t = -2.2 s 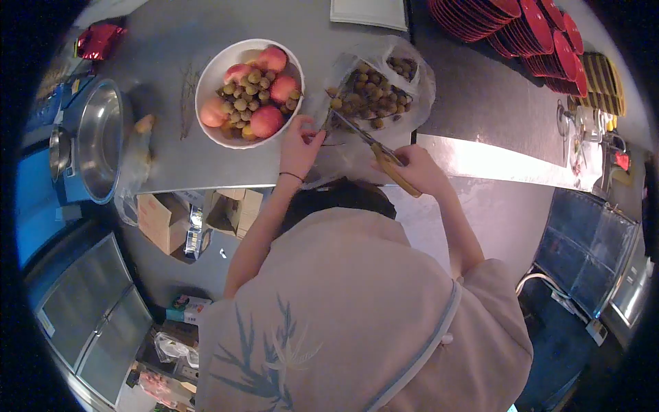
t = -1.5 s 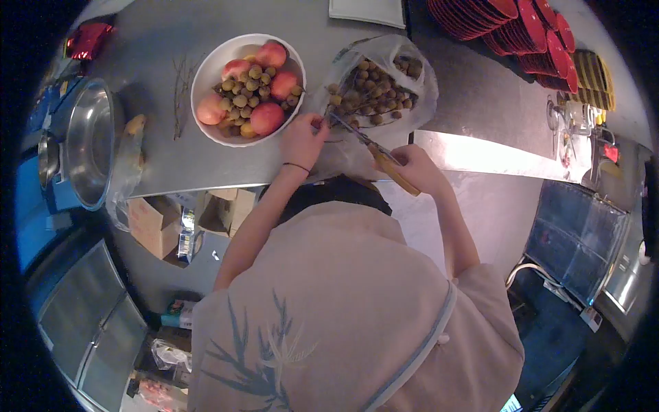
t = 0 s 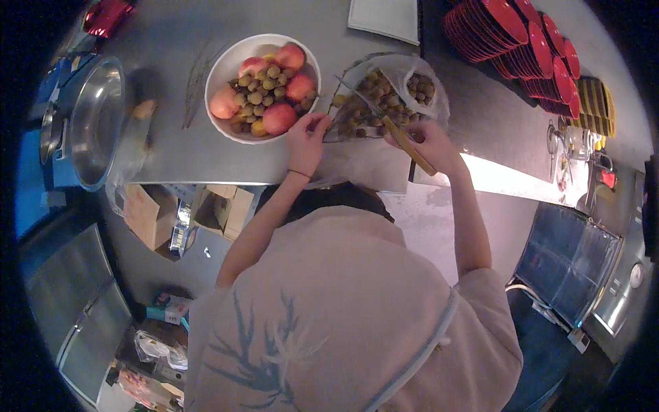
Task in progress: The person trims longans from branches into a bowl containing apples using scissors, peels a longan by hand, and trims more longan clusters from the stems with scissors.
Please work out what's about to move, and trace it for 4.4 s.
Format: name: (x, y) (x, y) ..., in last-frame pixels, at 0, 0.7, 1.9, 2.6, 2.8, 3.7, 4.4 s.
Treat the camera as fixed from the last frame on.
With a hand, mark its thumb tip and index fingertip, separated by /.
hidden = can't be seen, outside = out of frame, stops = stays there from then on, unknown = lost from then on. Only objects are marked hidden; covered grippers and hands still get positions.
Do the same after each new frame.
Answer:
yellow-handled scissors: (387, 122) (420, 174) (417, 168) (412, 165) stops
long longan branch: (342, 112) (361, 119) stops
left hand: (327, 120)/(324, 119) (344, 137)/(345, 130) stops
right hand: (390, 140)/(403, 137) (421, 189)/(429, 196) (420, 182)/(421, 187) (416, 177)/(426, 192) (416, 181)/(427, 190) (413, 179)/(425, 189) (412, 175)/(431, 191)

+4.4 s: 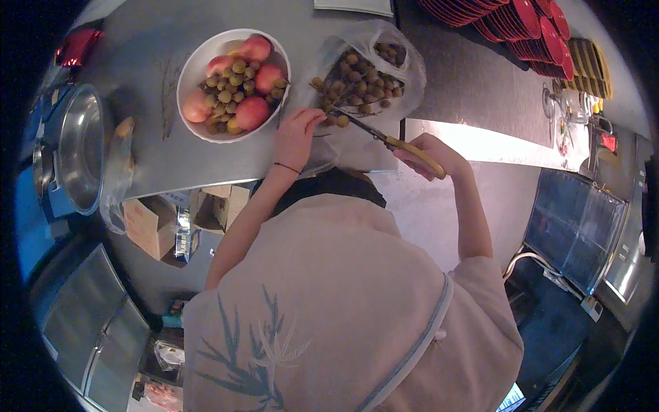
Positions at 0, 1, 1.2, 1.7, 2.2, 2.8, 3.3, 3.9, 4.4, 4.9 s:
yellow-handled scissors: (390, 141) (386, 131) (364, 127) (328, 106) (316, 102) (340, 99) (388, 115) (405, 102) (422, 97) (401, 101)
long longan branch: (331, 102) (323, 103) (313, 103) (298, 103) (288, 106) (303, 106) (321, 104) (336, 95) (355, 89) (310, 83)
plastic bag of longans: (367, 87) (367, 87) (367, 87) (367, 87) (367, 87) (367, 87) (367, 87) (366, 87) (379, 86) (354, 92)
left hand: (320, 119)/(320, 115) (308, 111)/(309, 109) (298, 107)/(300, 106) (281, 101)/(282, 100) (272, 101)/(273, 100) (284, 102)/(287, 103) (312, 121)/(308, 116) (328, 98)/(321, 91) (342, 107)/(334, 102) (293, 100)/(293, 101)
right hand: (394, 153)/(419, 168) (384, 151)/(396, 154) (366, 154)/(386, 140) (337, 132)/(367, 112) (328, 112)/(357, 103) (340, 114)/(368, 119) (386, 126)/(403, 146) (403, 112)/(406, 134) (417, 100)/(413, 119) (398, 110)/(402, 133)

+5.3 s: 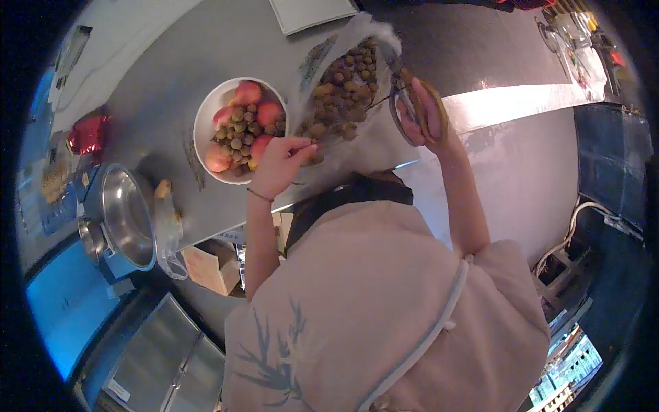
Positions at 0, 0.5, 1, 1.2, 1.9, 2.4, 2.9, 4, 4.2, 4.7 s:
yellow-handled scissors: (404, 82) (387, 122) (402, 141) (408, 155) (306, 134) (287, 132) (281, 127) (333, 87) (314, 111) (311, 107)
long longan branch: (326, 122) (162, 144) (183, 156) (182, 158) (185, 148) (190, 145) (188, 147) (159, 172) (187, 157) (220, 131)
plastic bag of longans: (347, 95) (335, 110) (314, 108) (314, 108) (314, 108) (314, 108) (314, 108) (314, 108) (338, 99) (347, 98)
left hand: (313, 149)/(309, 148) (170, 152)/(177, 143) (178, 164)/(184, 155) (176, 164)/(186, 156) (185, 154)/(192, 143) (191, 151)/(200, 143) (188, 151)/(196, 142) (157, 181)/(165, 168) (186, 165)/(195, 157) (230, 142)/(242, 139)
right hand: (421, 79)/(405, 103) (393, 133)/(406, 143) (408, 163)/(425, 149) (416, 167)/(419, 167) (317, 148)/(347, 150) (297, 143)/(334, 147) (292, 138)/(334, 141) (317, 121)/(317, 110) (318, 132)/(319, 121) (314, 128)/(322, 116)

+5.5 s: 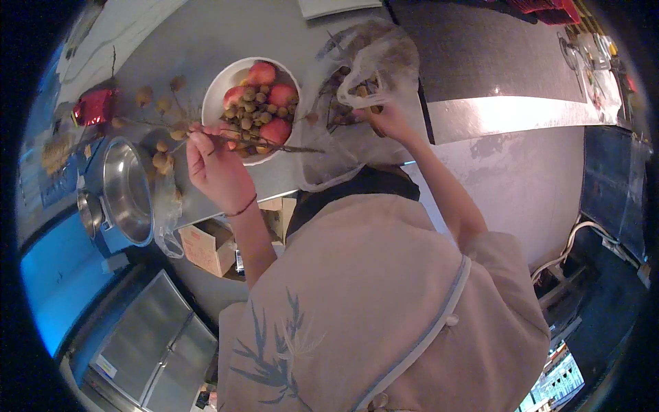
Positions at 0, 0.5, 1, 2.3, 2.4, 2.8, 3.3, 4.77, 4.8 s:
yellow-handled scissors: (367, 103) (360, 142) (312, 146) (288, 145) (289, 146) (285, 144) (272, 138) (289, 111) (289, 111)
long longan branch: (198, 132) (170, 177) (199, 166) (206, 168) (207, 168) (213, 165) (215, 165) (194, 155) (195, 155)
plastic bag of longans: (364, 94) (341, 99) stops
left hand: (197, 137)/(207, 130) (166, 190)/(177, 188) (200, 172)/(206, 174) (214, 177)/(214, 175) (214, 178)/(213, 174) (221, 175)/(219, 171) (226, 173)/(216, 174) (192, 166)/(187, 162) (191, 166)/(186, 162)
right hand: (355, 114)/(358, 111) (370, 161)/(376, 161) (322, 174)/(326, 168) (296, 160)/(323, 169) (297, 161)/(327, 170) (292, 156)/(321, 173) (276, 154)/(320, 168) (295, 117)/(314, 142) (298, 119)/(315, 142)

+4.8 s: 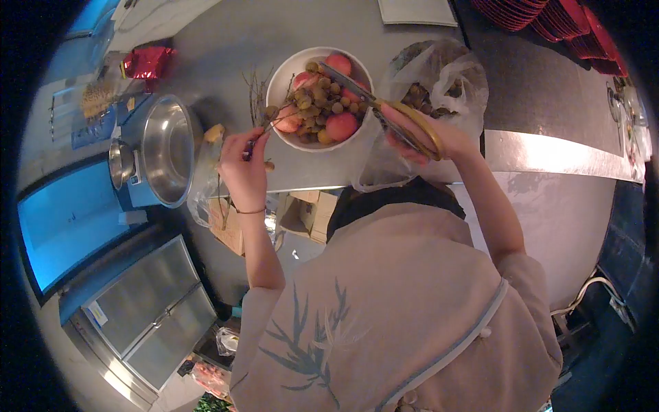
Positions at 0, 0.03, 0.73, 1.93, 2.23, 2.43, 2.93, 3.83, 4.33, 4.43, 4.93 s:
yellow-handled scissors: (379, 106) (379, 106) (353, 141) (350, 129) (349, 128) (355, 122) (361, 120) (365, 111) (373, 114) (372, 112) (358, 111)
long longan branch: (268, 126) (268, 126) (247, 112) (262, 103) (265, 99) (263, 99) (268, 103) (270, 106) (268, 108) (268, 108) (274, 116)
left hand: (263, 136)/(258, 130) (262, 135)/(257, 130) (244, 134)/(239, 131) (258, 119)/(252, 115) (261, 115)/(255, 111) (261, 115)/(254, 112) (264, 121)/(256, 117) (266, 124)/(259, 119) (262, 130)/(259, 125) (263, 130)/(261, 127) (267, 138)/(264, 133)
right hand: (386, 113)/(394, 142) (389, 116)/(395, 142) (378, 193)/(348, 145) (354, 149)/(372, 160) (362, 163)/(368, 161) (358, 135)/(374, 156) (380, 102)/(382, 165) (376, 99)/(386, 155) (391, 105)/(393, 166) (391, 103)/(394, 164) (367, 105)/(380, 157)

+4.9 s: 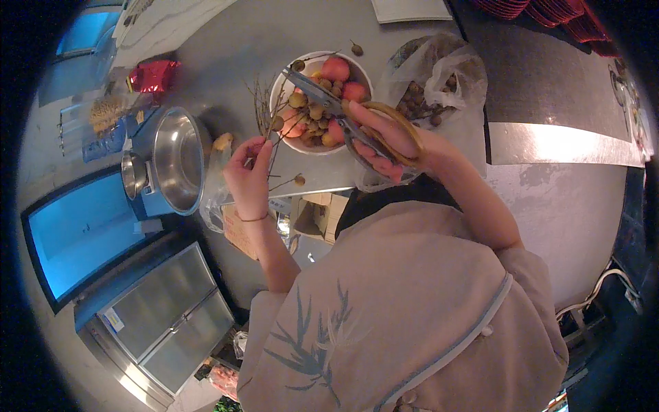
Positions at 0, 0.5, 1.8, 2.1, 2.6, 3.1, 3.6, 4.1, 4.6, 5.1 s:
yellow-handled scissors: (348, 113) (347, 115) (364, 110) (353, 135) (345, 140) (347, 138) (344, 137) (342, 130) (345, 124) (360, 138)
long longan branch: (273, 124) (279, 125) (278, 124) (275, 123) (281, 124) (279, 127) (283, 127) (284, 121) (290, 120) (271, 116)
left hand: (267, 145)/(264, 140) (274, 143)/(270, 141) (274, 144)/(271, 141) (272, 140)/(268, 138) (279, 138)/(273, 136) (275, 140)/(269, 137) (281, 139)/(274, 134) (282, 133)/(274, 129) (289, 134)/(281, 129) (271, 132)/(268, 129)
right hand: (355, 107)/(374, 157) (348, 110)/(366, 151) (383, 96)/(376, 150) (363, 133)/(381, 176) (354, 139)/(378, 185) (354, 135)/(377, 179) (350, 143)/(367, 175) (352, 130)/(362, 170) (357, 112)/(371, 165) (368, 141)/(383, 172)

